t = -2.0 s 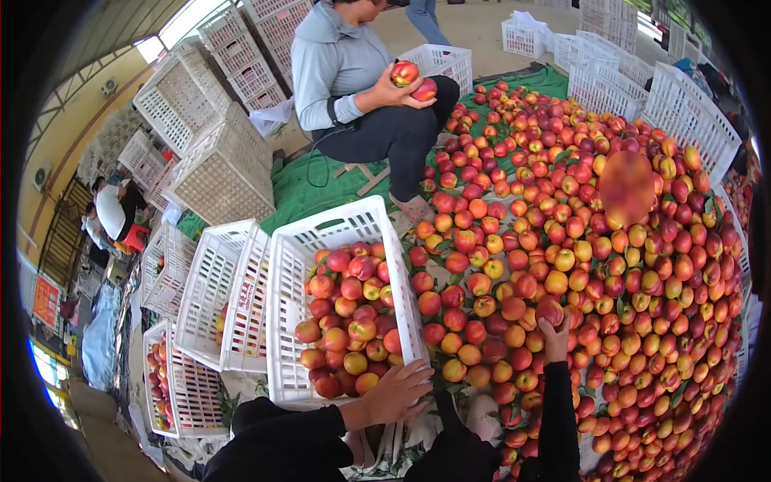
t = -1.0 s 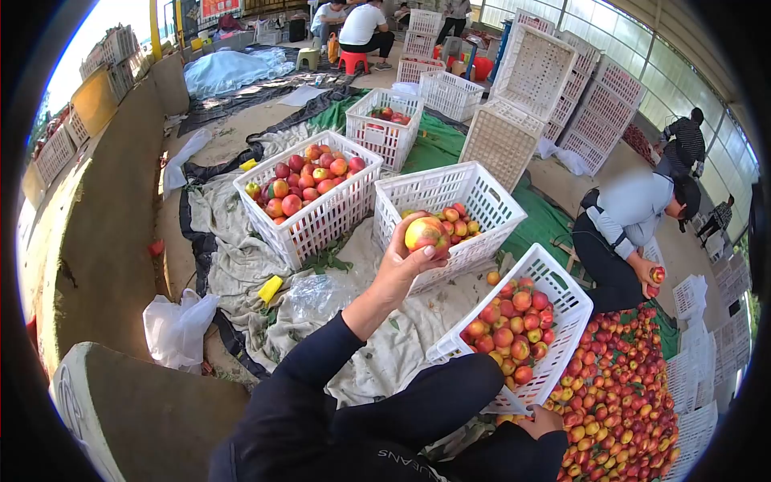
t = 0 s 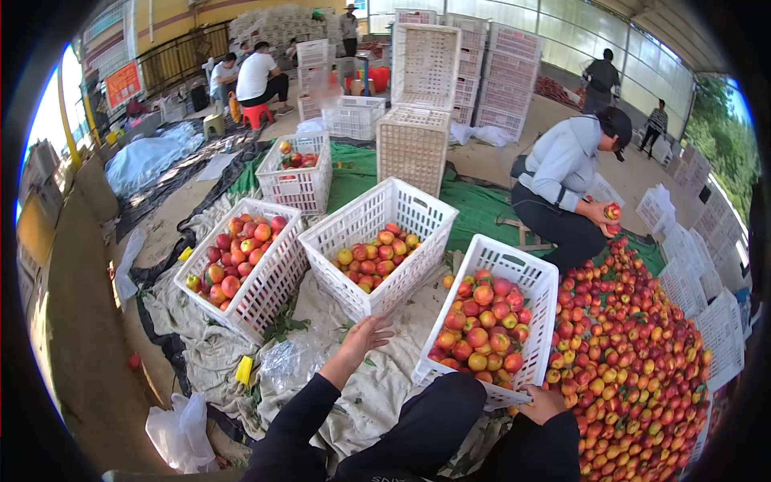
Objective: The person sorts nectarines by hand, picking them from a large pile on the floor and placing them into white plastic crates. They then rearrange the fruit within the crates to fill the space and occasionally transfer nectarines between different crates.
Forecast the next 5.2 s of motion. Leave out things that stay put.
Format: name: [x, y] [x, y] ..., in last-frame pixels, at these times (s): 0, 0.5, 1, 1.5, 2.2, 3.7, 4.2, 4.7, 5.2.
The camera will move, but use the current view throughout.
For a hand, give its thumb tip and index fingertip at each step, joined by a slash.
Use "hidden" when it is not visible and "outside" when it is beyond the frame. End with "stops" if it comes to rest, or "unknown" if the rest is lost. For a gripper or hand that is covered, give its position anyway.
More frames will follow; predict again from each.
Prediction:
red nectarine: hidden hidden hidden outside [578, 479] [541, 440] [487, 368] hidden hidden
yellow-orange nectarine: hidden hidden hidden hidden hidden [557, 436] [506, 359] hidden hidden
orange-red nectarine: hidden hidden hidden hidden hidden hidden [565, 463] [518, 370] hidden
left hand: [373, 317]/[384, 316] [441, 363]/[451, 369] [525, 435]/[527, 433] [547, 427]/[546, 428] [578, 447]/[572, 456] [564, 429]/[558, 433] [505, 358]/[504, 343] [469, 392]/[476, 377] [496, 402]/[505, 388]
right hand: [517, 409]/[524, 389] [534, 402]/[539, 385] [544, 481]/[545, 480] outside outside outside [585, 459]/[572, 452] [588, 394]/[580, 382] outside

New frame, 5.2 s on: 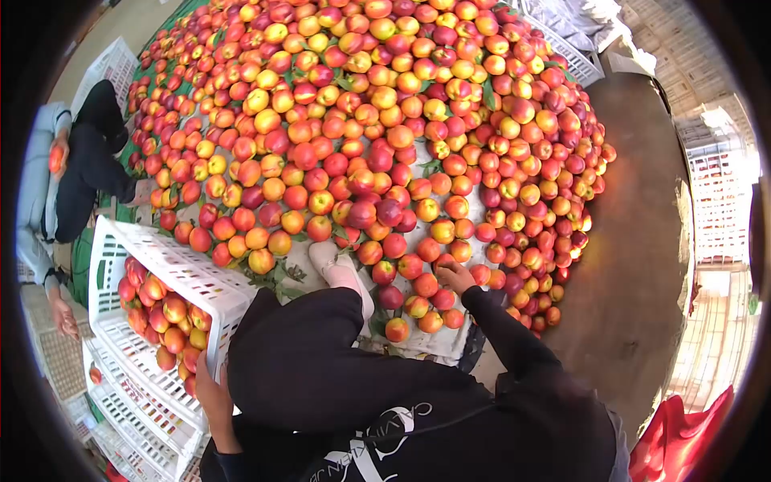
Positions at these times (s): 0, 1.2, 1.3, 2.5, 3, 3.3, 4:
orange-red nectarine: hidden [462, 182] [460, 182] [326, 256] [307, 273] [305, 259] [300, 288]
red nectarine: hidden hidden hidden [432, 170] [309, 245] [297, 229] [292, 253]
yellow-green nectarine: hidden hidden hidden hidden [432, 116] [402, 146] [321, 256]
left hand: [222, 367]/[205, 351] [309, 209]/[323, 206] [306, 209]/[321, 205] [315, 215]/[339, 221] [288, 239]/[315, 236] [275, 221]/[312, 221] [268, 248]/[308, 241]
right hand: [437, 269]/[437, 266] [454, 182]/[473, 173] [449, 182]/[471, 175] [421, 174]/[435, 160] [424, 123]/[435, 103] [404, 136]/[404, 138] [471, 133]/[477, 117]

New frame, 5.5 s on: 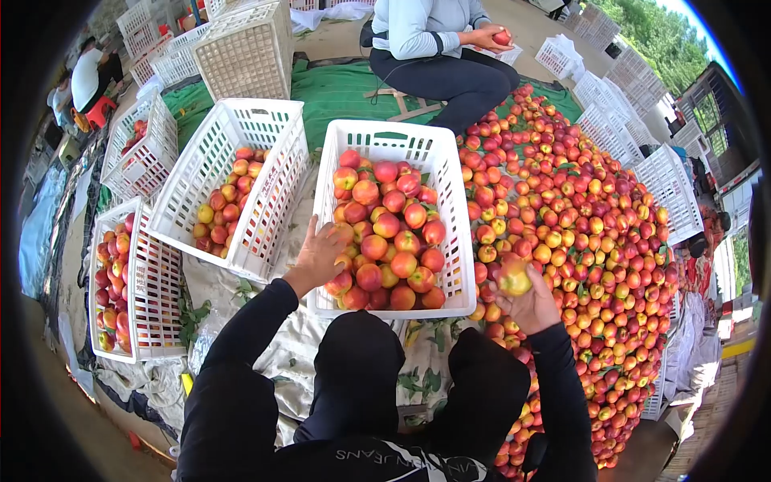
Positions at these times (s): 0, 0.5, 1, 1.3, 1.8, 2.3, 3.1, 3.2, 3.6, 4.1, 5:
dark red nectarine: hidden hidden hidden hidden [548, 389] [518, 373] [484, 302] [449, 263] [334, 232] [355, 267] hidden
red nectarine: hidden hidden hidden hidden [569, 383] [569, 384] [505, 279] [472, 236] hidden hidden hidden
orange-red nectarine: hidden hidden hidden hidden hidden hidden hidden hidden [548, 367] [455, 161] hidden
left hand: [344, 263]/[341, 243] [341, 257]/[337, 252] [321, 253]/[325, 248] [467, 300]/[458, 294] [545, 359]/[542, 364] [529, 356]/[528, 366] [511, 271]/[489, 265] [483, 227]/[459, 220] [349, 197]/[339, 192] [353, 229]/[366, 231] [405, 262]/[402, 240]
right hand: [531, 266]/[509, 265] [559, 305]/[562, 278] [497, 458]/[500, 457] [524, 409]/[529, 410] [551, 386]/[553, 385] [560, 383]/[571, 384] [561, 405]/[567, 407] [563, 401]/[564, 402] [562, 370]/[548, 365] [501, 197]/[489, 194] [503, 438]/[500, 435]

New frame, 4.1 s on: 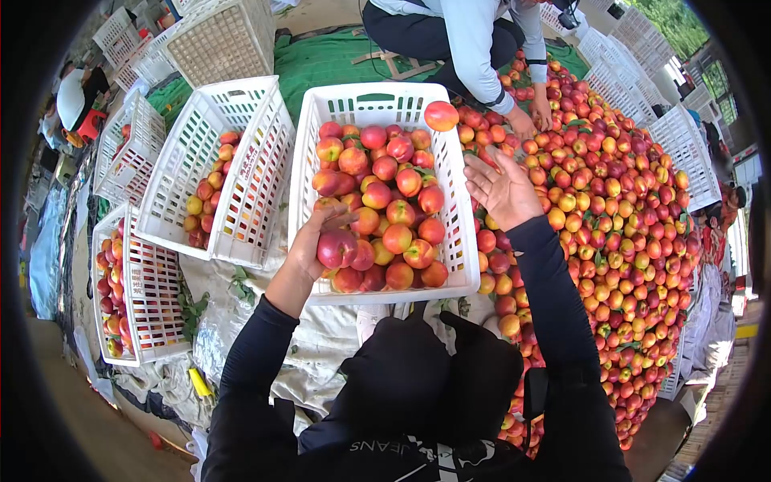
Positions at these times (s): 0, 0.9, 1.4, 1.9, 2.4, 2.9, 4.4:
orange-red nectarine: hidden hidden hidden hidden [566, 369] [557, 327] hidden
left hand: [328, 206]/[346, 205] [397, 237]/[393, 212] [571, 329]/[568, 317] [539, 337]/[538, 338] [560, 341]/[558, 344] [567, 310]/[562, 323] [311, 214]/[307, 189]
right hand: [501, 156]/[487, 152] [516, 420]/[513, 417] [533, 397]/[536, 396] [572, 372]/[570, 369] [562, 366]/[572, 373] [550, 386]/[568, 375] [505, 250]/[519, 221]

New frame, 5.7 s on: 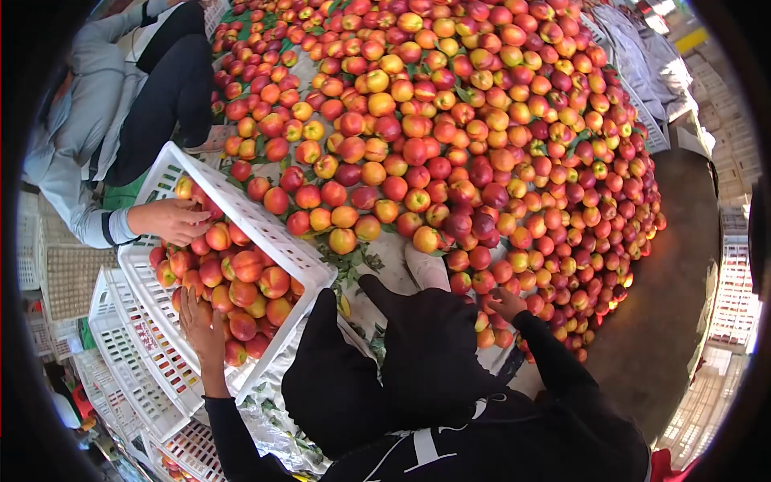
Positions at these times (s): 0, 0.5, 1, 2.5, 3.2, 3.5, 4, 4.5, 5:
orange-red nectarine: hidden hidden hidden hidden hidden hidden [206, 305] [189, 297] [191, 289]
left hand: [214, 311]/[192, 285] [289, 314]/[289, 286] [201, 364]/[177, 363] [226, 307]/[207, 299] [268, 340]/[265, 329] [199, 322]/[195, 319] [204, 328]/[194, 318] stops
right hand: [487, 304]/[491, 292] [513, 218]/[526, 208] [515, 195]/[525, 189] [431, 302]/[425, 279] [481, 310]/[476, 290] [471, 300]/[466, 280] [198, 312]/[186, 294] [185, 302]/[180, 292] [202, 297]/[180, 279]

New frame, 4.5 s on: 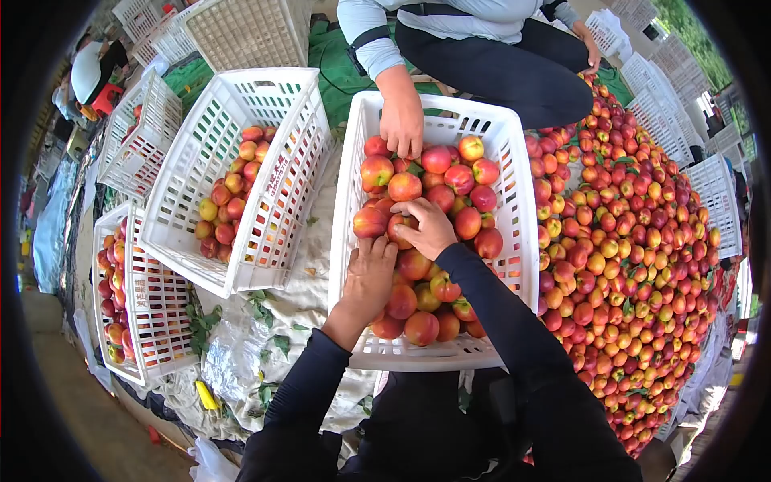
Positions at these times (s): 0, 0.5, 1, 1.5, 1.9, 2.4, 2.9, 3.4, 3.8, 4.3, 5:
left hand: [385, 268]/[392, 249] [385, 271]/[388, 251] [418, 200]/[414, 174] [373, 219]/[362, 176] [344, 260]/[323, 231] [347, 266]/[328, 236] [346, 258]/[327, 229] [451, 306]/[466, 272] [453, 320]/[477, 291] [445, 304]/[449, 265] [345, 291]/[347, 259]
right hand: [394, 227]/[396, 212] [403, 240]/[405, 203] [512, 256]/[533, 223] [521, 261]/[536, 243] [521, 279]/[525, 269] [485, 292]/[476, 259] [468, 324]/[475, 292] [504, 308]/[505, 294] [488, 323]/[486, 315] [461, 311]/[475, 287] [703, 295]/[738, 284]

